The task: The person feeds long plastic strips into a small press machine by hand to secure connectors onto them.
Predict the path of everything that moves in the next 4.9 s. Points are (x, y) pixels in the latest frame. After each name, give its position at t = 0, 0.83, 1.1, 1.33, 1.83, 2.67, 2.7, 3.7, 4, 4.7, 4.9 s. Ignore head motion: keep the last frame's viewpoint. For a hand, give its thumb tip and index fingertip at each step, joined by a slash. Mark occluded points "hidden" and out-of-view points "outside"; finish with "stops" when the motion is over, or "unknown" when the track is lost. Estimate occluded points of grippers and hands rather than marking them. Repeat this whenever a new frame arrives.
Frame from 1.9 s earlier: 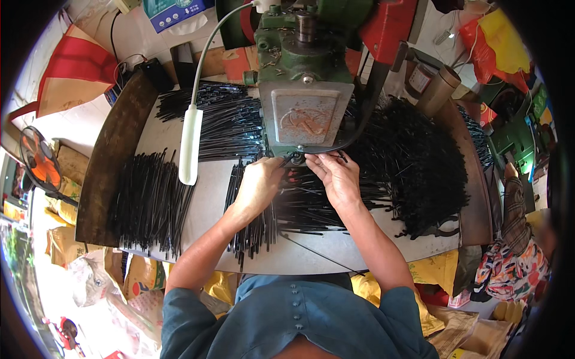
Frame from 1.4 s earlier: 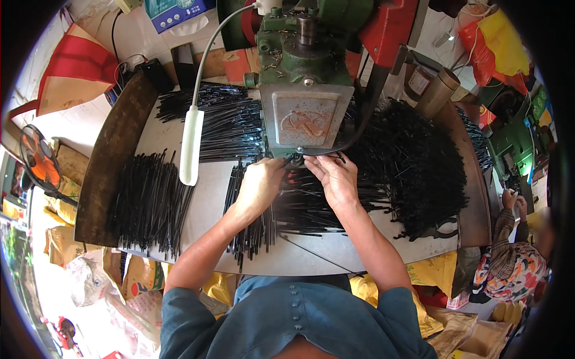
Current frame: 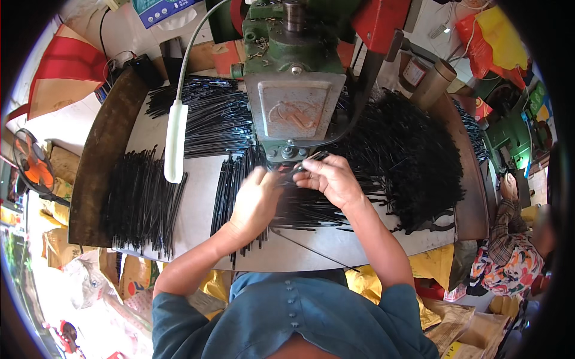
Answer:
black jointed strip assembly: (301, 166) (287, 148) (287, 148) (286, 147) (285, 149) (281, 196) (276, 196) (268, 185) (268, 185) (271, 189) (271, 189)
thin black rod: hidden hidden hidden hidden hidden hidden hidden (326, 189) (324, 189) (298, 202) (299, 202)
left hand: (278, 192)/(276, 176) (268, 147)/(273, 152) (266, 147)/(273, 152) (265, 148)/(272, 153) (266, 150)/(272, 153) (270, 165)/(271, 162) (271, 167)/(273, 161) (282, 170)/(277, 171) (281, 169)/(277, 171) stops
right hand: (308, 162)/(303, 164) (322, 143)/(315, 142) (321, 143)/(315, 143) (319, 143)/(313, 144) (319, 144)/(310, 149) (401, 163)/(401, 158) (395, 160)/(396, 153) (297, 151)/(295, 158) (298, 151)/(295, 159) (293, 153)/(291, 163) (294, 153)/(292, 163)

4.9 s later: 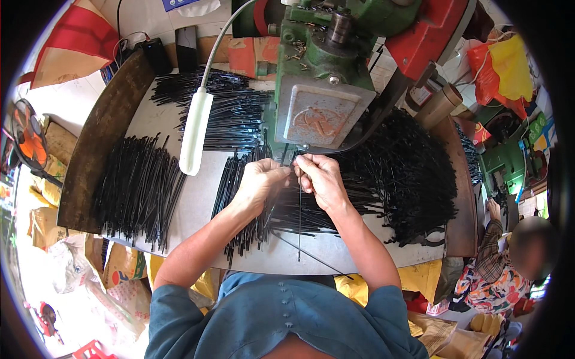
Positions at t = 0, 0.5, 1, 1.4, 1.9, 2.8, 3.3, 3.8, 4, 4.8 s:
black jointed strip assembly: (276, 190) (277, 190) (273, 191) (273, 195) (238, 198) (183, 202) stops
thin black rod: (300, 206) (294, 205) (273, 207) (274, 207) hidden hidden hidden hidden hidden hidden
short black strip with connector: hidden hidden hidden hidden hidden (318, 168) (318, 158) stops
slim black strip: hidden hidden hidden hidden hidden (281, 176) (287, 160) stops
left hand: (287, 168)/(284, 174) (290, 166)/(285, 173) (286, 164)/(275, 161) (287, 164)/(275, 161) (216, 169)/(218, 159) (285, 179)/(288, 178) (282, 167)/(286, 161) (283, 165)/(286, 159) (283, 165)/(287, 158) (282, 172)/(282, 161)
right hand: (300, 157)/(297, 167) (299, 156)/(297, 167) (305, 169)/(302, 177) (389, 189)/(385, 184) (387, 187)/(384, 181) (308, 167)/(306, 170) (324, 153)/(320, 152) (330, 151)/(325, 152) (329, 151)/(324, 153) (324, 153)/(322, 150)

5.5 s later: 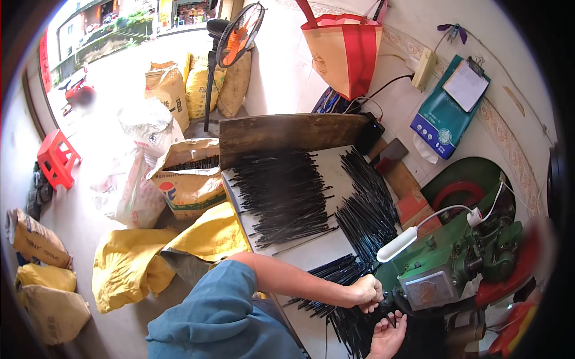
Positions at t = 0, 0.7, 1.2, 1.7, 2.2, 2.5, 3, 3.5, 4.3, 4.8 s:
short black strip with connector: (389, 317) (374, 320) (371, 325) (373, 310) (374, 314) (374, 312) (373, 311) (376, 299) (387, 299) (388, 299)
long black channel strip: hidden (335, 276) (341, 280) (365, 275) (369, 282) (369, 282) (369, 282) (356, 290) (374, 281) (380, 282)
left hand: (380, 298)/(378, 300) (339, 261)/(340, 259) (359, 275)/(364, 268) (364, 278)/(369, 274) (367, 285)/(372, 282) (368, 286)/(372, 282) (367, 285)/(373, 282) (363, 292)/(354, 296) (367, 314)/(364, 312) (379, 276)/(376, 280)
right hand: (401, 315)/(399, 312) (384, 311)/(379, 315) (386, 309)/(380, 319) (383, 298)/(376, 307) (383, 299)/(377, 308) (382, 298)/(376, 306) (382, 297)/(376, 302) (382, 290)/(373, 293) (397, 309)/(395, 304) (398, 305)/(394, 300)

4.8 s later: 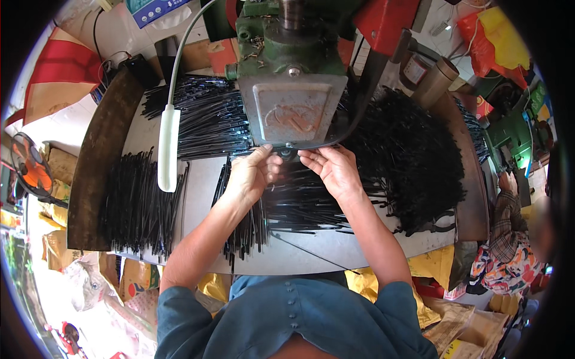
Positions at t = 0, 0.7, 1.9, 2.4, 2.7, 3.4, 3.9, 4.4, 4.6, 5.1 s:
short black strip with connector: (305, 148) (306, 148) (291, 159) (269, 189) (269, 187) (271, 185) (275, 187) (276, 191) (275, 192) hidden
long black channel strip: (277, 148) (279, 149) (265, 154) (258, 198) (258, 197) (262, 193) (264, 196) (266, 197) (265, 198) (244, 201)
thin black rod: hidden hidden hidden (327, 198) (326, 194) (325, 195) (307, 207) (292, 208) (281, 205) (251, 209)
left hand: (267, 146)/(271, 151) (266, 144)/(273, 151) (268, 152)/(270, 158) (273, 169)/(274, 170) (275, 169)/(276, 165) (279, 169)/(279, 166) (282, 168)/(278, 170) (285, 161)/(276, 160) (282, 163)/(272, 161) (259, 164)/(249, 160)
right hand: (323, 141)/(314, 140) (322, 143)/(314, 142) (392, 165)/(392, 161) (300, 159)/(300, 162) (298, 154)/(294, 159) (295, 157)/(296, 163) (294, 155)/(292, 164) (290, 153)/(290, 165) (290, 154)/(289, 166) (346, 146)/(343, 152)

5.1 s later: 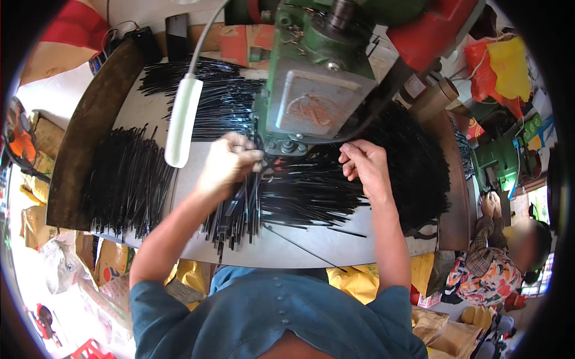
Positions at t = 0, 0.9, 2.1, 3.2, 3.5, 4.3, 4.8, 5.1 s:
long black channel strip: (241, 188) (184, 187) stops
short black strip with connector: hidden (326, 159) (312, 149) (313, 146) (313, 145) (313, 146) (314, 158) (321, 176)
slim black strip: hidden hidden (271, 159) (280, 148) (280, 147) (281, 148) (290, 161) hidden
left hand: (260, 153)/(249, 147) (285, 174)/(288, 169) (272, 166)/(270, 162) (271, 158)/(277, 151) (273, 155)/(280, 146) (270, 161)/(280, 148) (288, 162)/(289, 162) (280, 178)/(279, 178)
right hand: (346, 147)/(343, 151) (353, 167)/(345, 157) (320, 145)/(315, 143) (313, 143)/(311, 140) (313, 143)/(309, 140) (313, 143)/(310, 140) (322, 159)/(321, 157) (312, 167)/(312, 171)

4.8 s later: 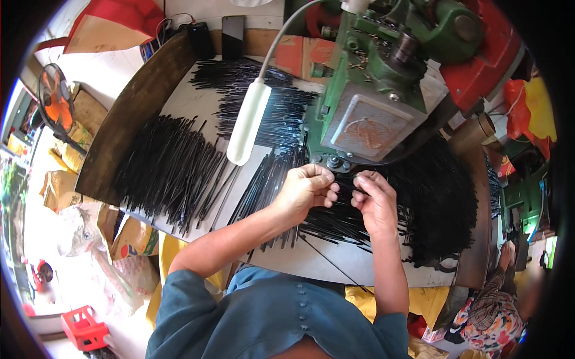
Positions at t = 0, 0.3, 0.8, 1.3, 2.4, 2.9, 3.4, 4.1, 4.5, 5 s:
short black strip with connector: (355, 177) (359, 195) (350, 202) (348, 196) (345, 191) (344, 189) (343, 188) (313, 180) (332, 178) (346, 161)
long black channel strip: hidden hidden (277, 163) (293, 172) (307, 166) (307, 166) (308, 165) (291, 199) (304, 169) (317, 154)
left hand: (330, 177)/(331, 177) (320, 191)/(319, 191) (273, 164)/(267, 163) (311, 192)/(309, 178) (311, 169)/(314, 159) (311, 169)/(314, 159) (308, 169)/(313, 159) (302, 192)/(296, 201) (305, 182)/(301, 165) (314, 150)/(315, 157)
right hand: (362, 179)/(361, 177) (352, 185)/(351, 189) (350, 177)/(350, 194) (348, 170)/(347, 183) (342, 166)/(341, 179) (340, 166)/(340, 178) (338, 165)/(338, 178) (314, 170)/(307, 173) (338, 171)/(329, 169) (363, 158)/(355, 157)

